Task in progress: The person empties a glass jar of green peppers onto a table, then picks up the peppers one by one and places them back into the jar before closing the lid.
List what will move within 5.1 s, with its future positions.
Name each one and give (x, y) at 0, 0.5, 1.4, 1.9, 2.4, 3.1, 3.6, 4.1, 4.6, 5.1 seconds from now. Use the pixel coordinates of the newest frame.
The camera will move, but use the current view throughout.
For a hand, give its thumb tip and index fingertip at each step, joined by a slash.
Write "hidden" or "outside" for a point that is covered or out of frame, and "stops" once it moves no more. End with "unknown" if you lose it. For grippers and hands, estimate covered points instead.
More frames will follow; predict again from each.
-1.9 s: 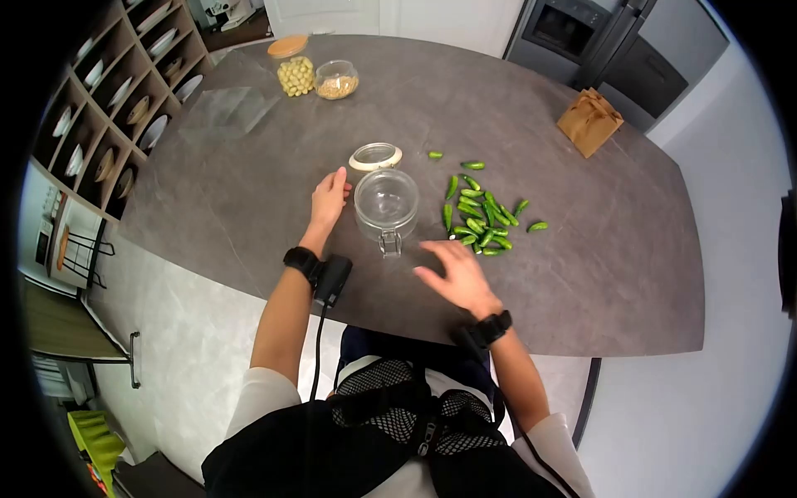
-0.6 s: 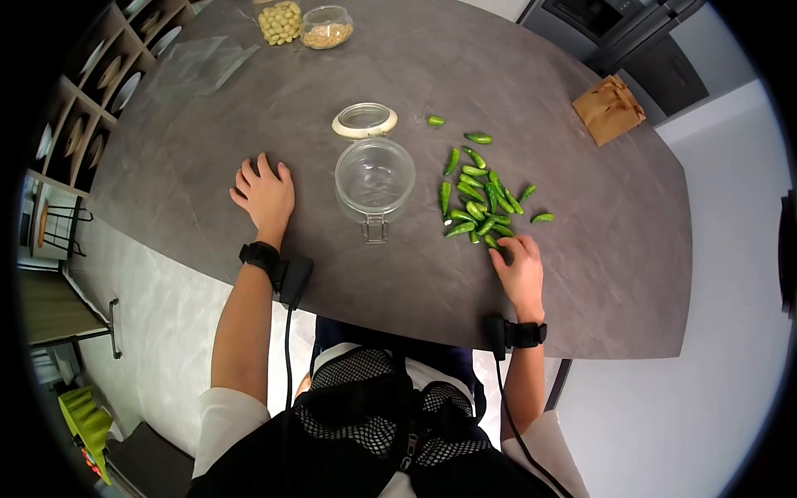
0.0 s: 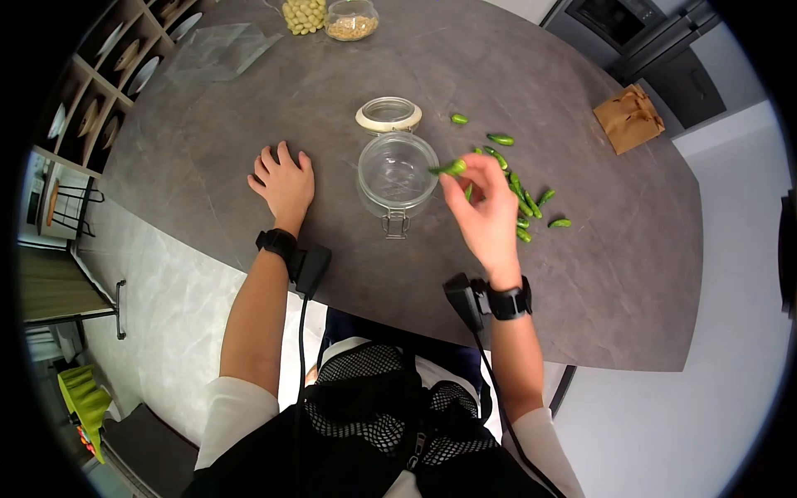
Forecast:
green pepper: (448, 168) (403, 174) stops
green pepper: (482, 228) (482, 228) (489, 217) (397, 195) stops
green pepper: (523, 235) hidden hidden hidden (522, 233) (488, 157) hidden hidden hidden hidden
green pepper: (522, 223) (522, 223) (522, 223) (522, 223) (522, 223) (522, 223) (522, 223) (516, 223) (463, 148) (375, 173)
right hand: (443, 185)/(460, 161) (512, 219)/(515, 210) (492, 227)/(497, 212) (496, 183)/(506, 161) (526, 242)/(532, 230) (485, 173)/(495, 150) (544, 192)/(549, 174) (524, 233)/(526, 222) (466, 165)/(471, 140) (517, 218)/(524, 200)

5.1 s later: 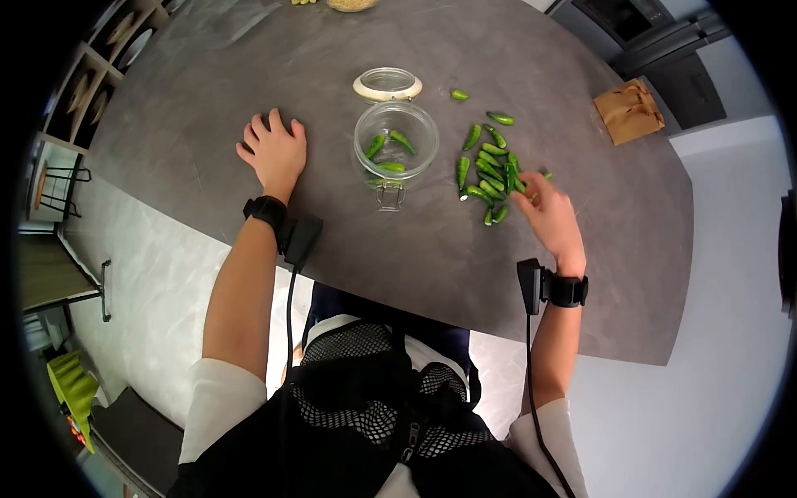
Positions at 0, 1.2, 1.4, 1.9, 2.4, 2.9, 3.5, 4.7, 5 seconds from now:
green pepper: (479, 194) (479, 194) (479, 194) (472, 156) hidden hidden hidden hidden hidden
green pepper: (560, 207) (560, 207) (560, 207) (560, 207) (560, 207) (539, 173) hidden hidden hidden
green pepper: (531, 186) (531, 186) (531, 186) (531, 186) (531, 186) (531, 186) (531, 186) (528, 186) (513, 157)
left hand: (293, 124)/(272, 111) (304, 119)/(289, 112) stops
right hand: (516, 196)/(523, 179) (483, 145)/(489, 116) (495, 191)/(497, 175) (481, 171)/(487, 153) (586, 156)/(587, 141) (540, 184)/(540, 171) (549, 173)/(540, 158) (533, 200)/(539, 191) (516, 173)/(525, 161)

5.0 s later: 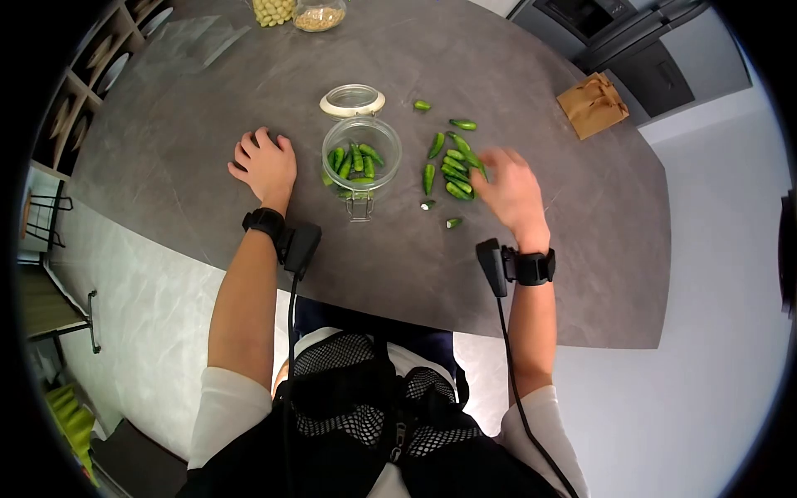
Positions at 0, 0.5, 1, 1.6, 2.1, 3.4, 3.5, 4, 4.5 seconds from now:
green pepper: (475, 181) (475, 181) (475, 181) (475, 181) (475, 181) (464, 161) (428, 138) hidden hidden
right hand: (478, 174)/(486, 162) (487, 169)/(494, 160) (500, 195)/(508, 190) (484, 151)/(493, 136) (484, 176)/(477, 157) (463, 166)/(465, 150) (434, 150)/(435, 133) (490, 142)/(491, 130) (470, 164)/(475, 158)

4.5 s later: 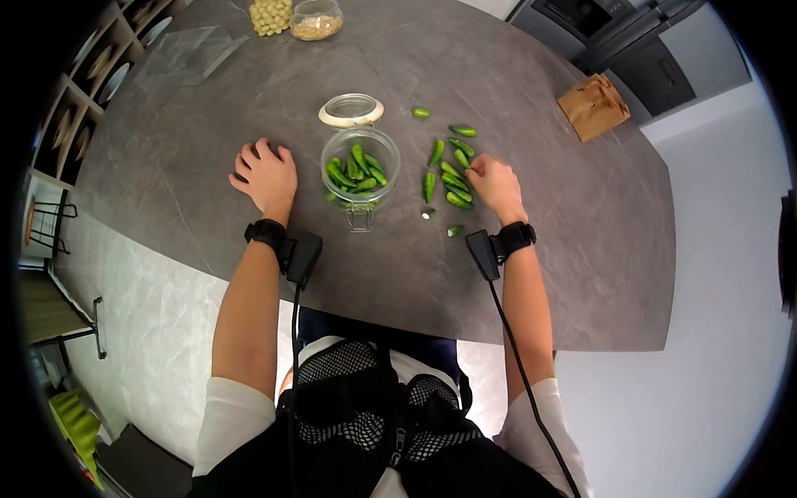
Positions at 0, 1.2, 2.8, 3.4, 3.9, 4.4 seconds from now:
green pepper: (436, 152) (414, 127) hidden hidden hidden hidden
green pepper: (463, 131) hidden (436, 150) hidden hidden hidden
right hand: (470, 171)/(475, 165) (425, 137)/(419, 119) (447, 154)/(439, 144) (449, 160)/(454, 144) (426, 176)/(430, 163) (450, 152)/(460, 135)

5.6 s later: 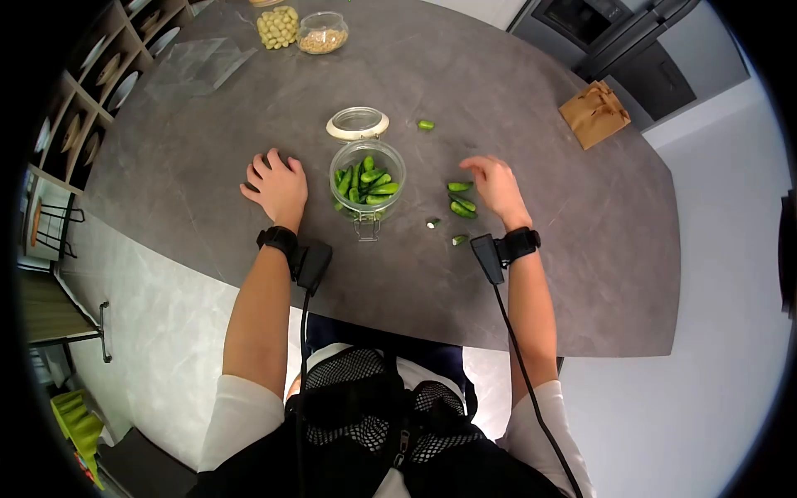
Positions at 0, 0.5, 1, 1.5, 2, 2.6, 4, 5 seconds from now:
green pepper: (462, 210) (462, 210) (462, 210) (462, 210) (442, 193) (406, 164) hidden hidden
small green pepper piece: (432, 223) (432, 223) (432, 223) (432, 223) (432, 223) (432, 223) (432, 201) hidden
right hand: (473, 171)/(465, 165) (466, 188)/(463, 179) (427, 171)/(428, 152) (469, 204)/(470, 195) (419, 166)/(426, 148) (416, 182)/(420, 170) (431, 209)/(432, 196) (425, 139)/(425, 131)

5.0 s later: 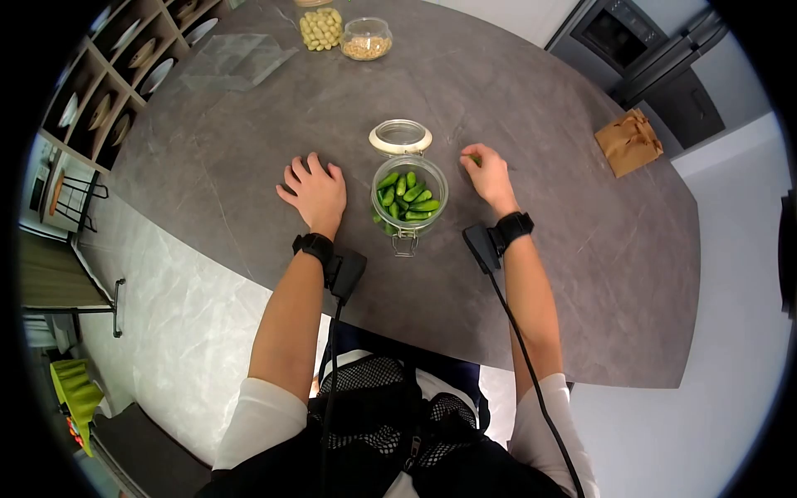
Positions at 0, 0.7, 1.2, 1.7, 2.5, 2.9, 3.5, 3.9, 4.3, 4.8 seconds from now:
glass jar with hinged clamp lid: (408, 195) (408, 195) (410, 196) (434, 200) (461, 210) (464, 209) (477, 216) (472, 213) stops
left hand: (328, 167)/(312, 156) (328, 168)/(315, 160) (360, 134)/(371, 148) (377, 138)/(366, 130) (439, 238)/(467, 202) (447, 240)/(492, 199) unknown
right hand: (466, 158)/(466, 150) (494, 251)/(492, 245) (428, 264)/(420, 254) (469, 234)/(456, 245) (492, 219)/(477, 227) (492, 220)/(479, 227) (505, 219)/(501, 210) (499, 213)/(503, 207) (506, 217)/(493, 211) (505, 211)/(502, 224)

